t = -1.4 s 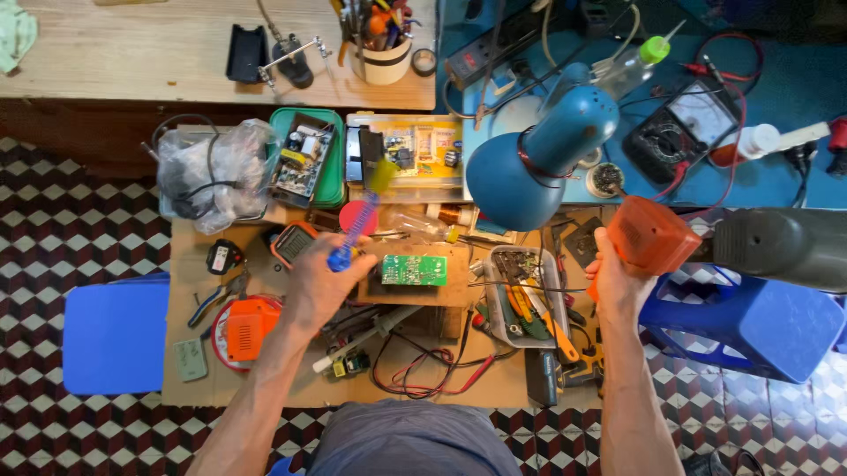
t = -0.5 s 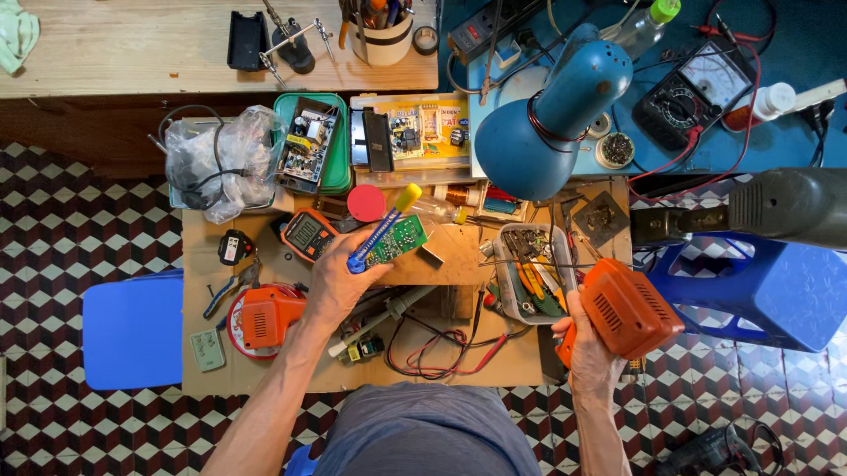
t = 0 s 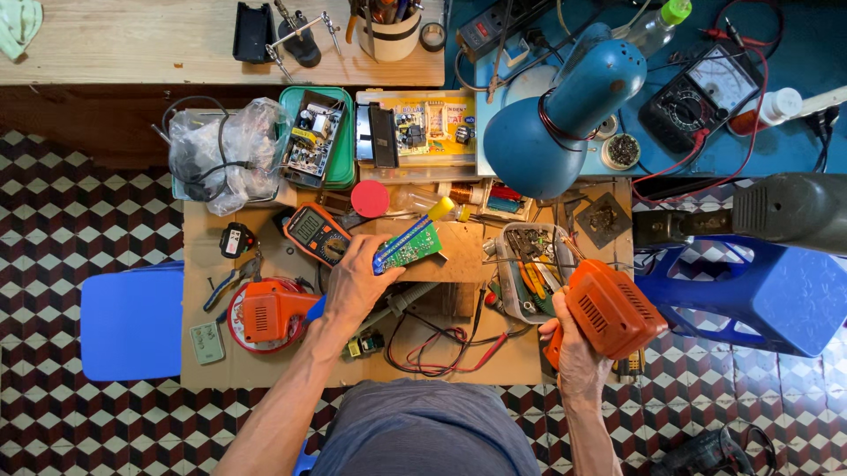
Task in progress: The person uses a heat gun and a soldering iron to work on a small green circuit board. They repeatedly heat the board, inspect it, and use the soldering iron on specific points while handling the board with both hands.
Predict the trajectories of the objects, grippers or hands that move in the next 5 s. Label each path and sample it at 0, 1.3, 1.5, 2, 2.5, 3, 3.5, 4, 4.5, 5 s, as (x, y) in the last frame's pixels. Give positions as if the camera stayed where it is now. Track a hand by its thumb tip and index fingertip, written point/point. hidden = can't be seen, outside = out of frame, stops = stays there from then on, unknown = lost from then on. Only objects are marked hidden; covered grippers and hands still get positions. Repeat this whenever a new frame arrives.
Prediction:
blue desoldering pump with yellow cap: (377, 262) (353, 192) (381, 251) (384, 265) (394, 262) (323, 213) (336, 207) stops
orange soldering gun: (610, 311) (512, 307) (521, 314) (540, 319) (540, 315) (513, 302) (504, 295) stops
left hand: (401, 271)/(389, 239) (383, 190)/(379, 190) (407, 262)/(390, 229) (404, 275)/(405, 242) (412, 275)/(411, 242) (337, 189)/(345, 194) (334, 172)/(344, 192) (355, 176)/(355, 190) stops
right hand: (559, 300)/(567, 292) (469, 315)/(481, 307) (478, 318)/(493, 306) (496, 322)/(500, 321) (495, 320)/(502, 317) (469, 311)/(482, 302) (462, 304)/(479, 281) (462, 305)/(477, 286) (461, 306)/(481, 279) (462, 306)/(478, 286)

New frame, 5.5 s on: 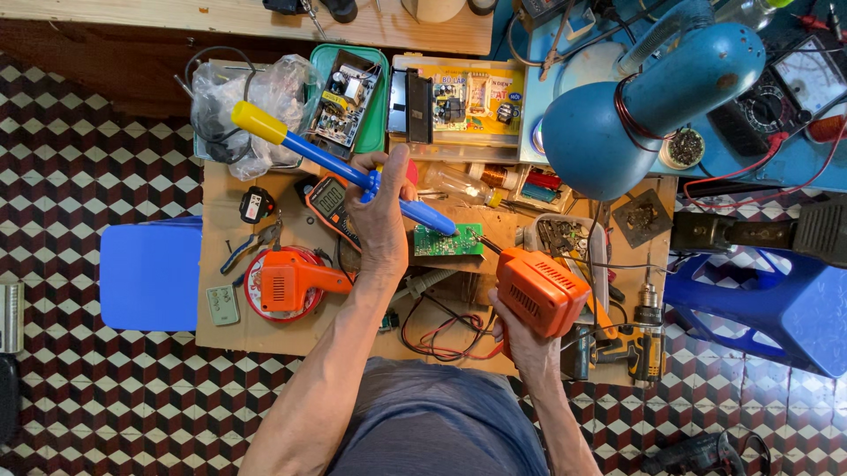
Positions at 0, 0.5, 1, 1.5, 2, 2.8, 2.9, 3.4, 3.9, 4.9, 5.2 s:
blue desoldering pump with yellow cap: (371, 185) (370, 187) (366, 185) (375, 180) (378, 181) (423, 180) (424, 183) (338, 174) (336, 224) (540, 332) (504, 341)
orange soldering gun: (541, 292) (540, 292) (540, 293) (539, 294) (539, 294) (539, 293) (539, 293) (582, 318) (583, 303) (594, 295) (594, 295)
left hand: (401, 158)/(391, 168) (397, 157)/(388, 169) (388, 151)/(384, 166) (403, 151)/(397, 161) (406, 149)/(399, 161) (470, 155)/(447, 175) (468, 159)/(445, 179) (372, 138)/(357, 149) (365, 229)/(355, 205) (468, 262)/(452, 220) (427, 204)/(454, 200)
right hand: (495, 298)/(516, 274) (493, 299)/(507, 285) (493, 299)/(507, 285) (493, 300)/(504, 290) (494, 301)/(507, 286) (491, 300)/(505, 287) (491, 300)/(506, 288) (531, 317)/(542, 300) (575, 329)/(615, 317) (576, 394)/(578, 372) (529, 415)/(533, 382)

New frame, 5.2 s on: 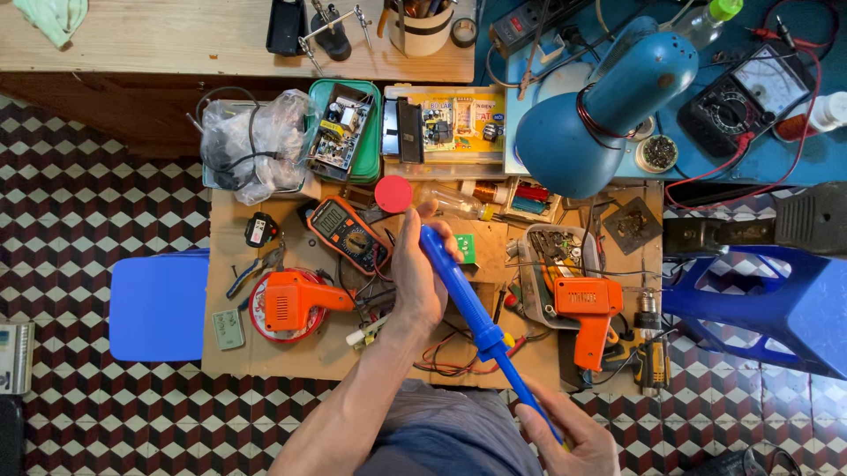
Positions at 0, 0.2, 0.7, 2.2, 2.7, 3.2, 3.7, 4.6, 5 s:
blue desoldering pump with yellow cap: (490, 340) (490, 352) (514, 397) (531, 363) (526, 390) (549, 324) (512, 286) (484, 270) (484, 268)
small green circuit board: (461, 249) (461, 249) (461, 249) (461, 249) (461, 249) (448, 236) (438, 229) (447, 229) (445, 235)
left hand: (407, 215)/(433, 211) (421, 220)/(448, 219) (476, 280)/(496, 291) (538, 338)/(553, 317) (502, 312)/(507, 287) (443, 263)/(442, 220) (436, 247)/(435, 218) (432, 242)/(442, 236) (437, 247)/(441, 241)
right hand: (521, 412)/(523, 381) (532, 394)/(541, 371) (507, 408)/(523, 384) (516, 373)/(519, 351) (513, 388)/(518, 360) (521, 305)/(523, 311) (488, 263)/(486, 267) (463, 235)/(460, 240) (459, 240)/(456, 244)

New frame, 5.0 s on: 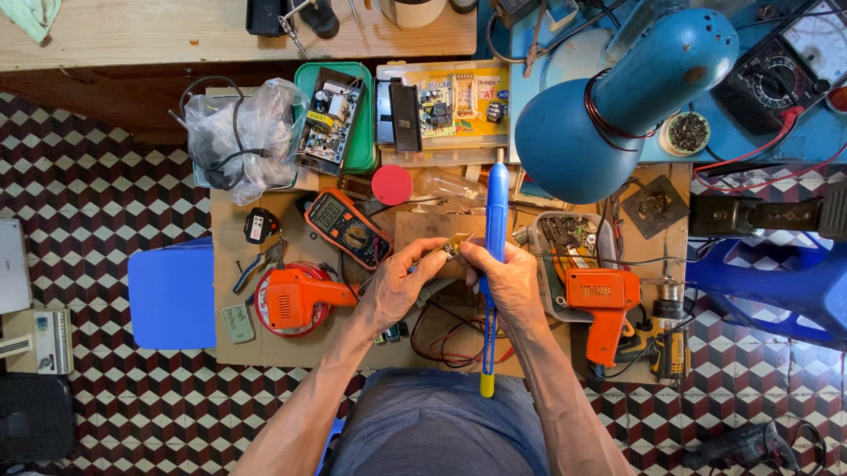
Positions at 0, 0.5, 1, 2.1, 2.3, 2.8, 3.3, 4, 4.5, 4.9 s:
blue desoldering pump with yellow cap: (492, 278) (497, 291) (503, 295) (512, 292) (542, 298) (545, 309) (528, 298) (503, 279) (497, 263) (498, 262)
small green circuit board: (445, 250) (457, 265) (467, 269) (447, 245) (435, 235) (459, 250) (441, 240) (440, 237) (446, 243) (459, 249)
left hand: (440, 256)/(448, 245) (466, 285)/(457, 240) (475, 293)/(469, 244) (453, 265)/(447, 220) (440, 257)/(438, 212) (455, 269)/(465, 229) (442, 257)/(446, 218) (436, 233)/(441, 234) (449, 245)/(450, 232) (466, 266)/(455, 231)
right hand: (466, 247)/(464, 249) (486, 252)/(479, 247) (497, 256)/(487, 250) (499, 257)/(495, 251) (523, 264)/(520, 256) (523, 279)/(523, 269) (502, 276)/(504, 265) (480, 259)/(484, 264) (479, 254)/(482, 254) (485, 254)/(489, 252)

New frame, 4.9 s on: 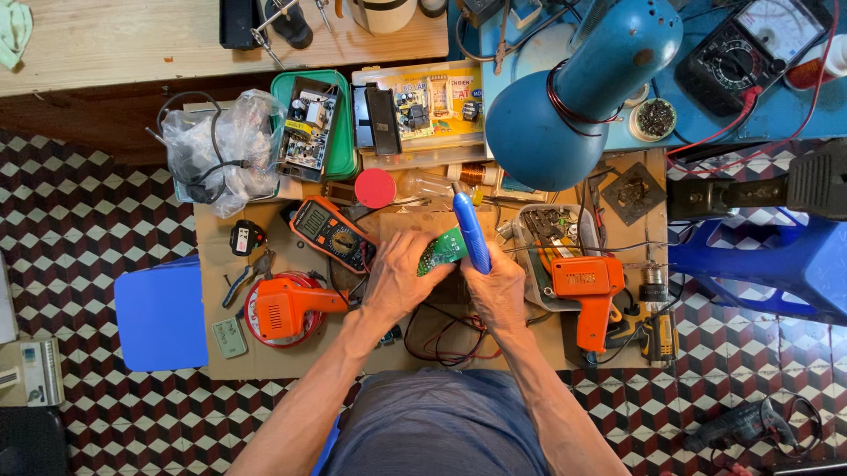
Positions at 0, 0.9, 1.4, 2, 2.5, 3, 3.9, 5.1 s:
blue desoldering pump with yellow cap: (480, 262) (527, 357) (459, 408) (371, 285) (412, 277) (360, 277) (354, 254) (350, 256)
orange soldering gun: (588, 282) (588, 282) (588, 282) (593, 284) (598, 266) (650, 311) (748, 184) (751, 186)
left hand: (449, 267)/(436, 233) (438, 289)/(430, 248) (440, 401)/(473, 355) (407, 314)/(392, 273) (436, 303)/(429, 262) (391, 281)/(373, 254) (365, 236)/(370, 223) (356, 232)/(358, 227)
right hand: (467, 254)/(471, 253) (502, 328)/(504, 289) (443, 372)/(434, 359) (584, 309)/(619, 292) (589, 299)/(641, 275) (639, 349)/(649, 310) (694, 188)/(706, 187) (694, 187)/(724, 172)

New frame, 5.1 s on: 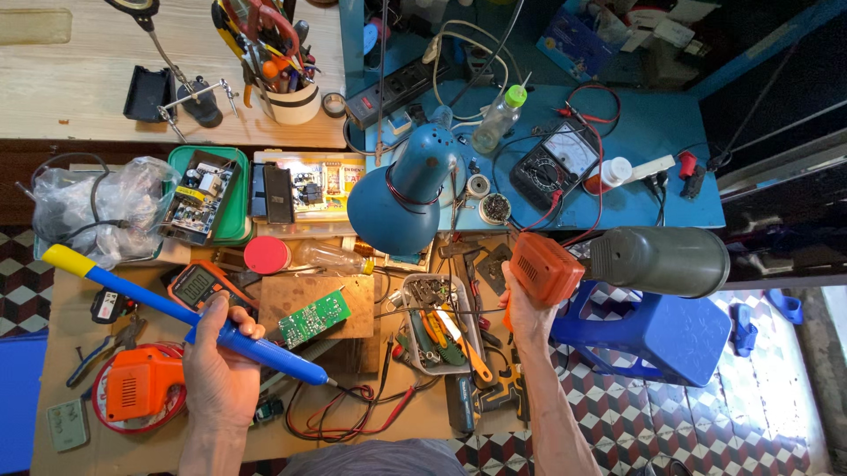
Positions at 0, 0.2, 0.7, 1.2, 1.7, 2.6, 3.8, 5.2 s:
blue desoldering pump with yellow cap: (208, 328) (208, 329) (195, 323) (177, 311) (212, 296) (223, 297) (227, 281) (279, 255)
orange soldering gun: (545, 268) (543, 270) (545, 270) (474, 339) (419, 343) stops
left hand: (217, 302)/(221, 300) (216, 303)/(220, 301) (206, 291)/(208, 292) (172, 278)/(183, 278) (230, 267)/(230, 269) (245, 268)/(245, 270) (248, 252)/(250, 257) (309, 234)/(299, 243)
right hand: (506, 268)/(526, 258) (505, 268)/(517, 267) (512, 270)/(539, 255) (433, 351)/(439, 336) (389, 363)/(393, 350) (386, 361)/(388, 354) stops

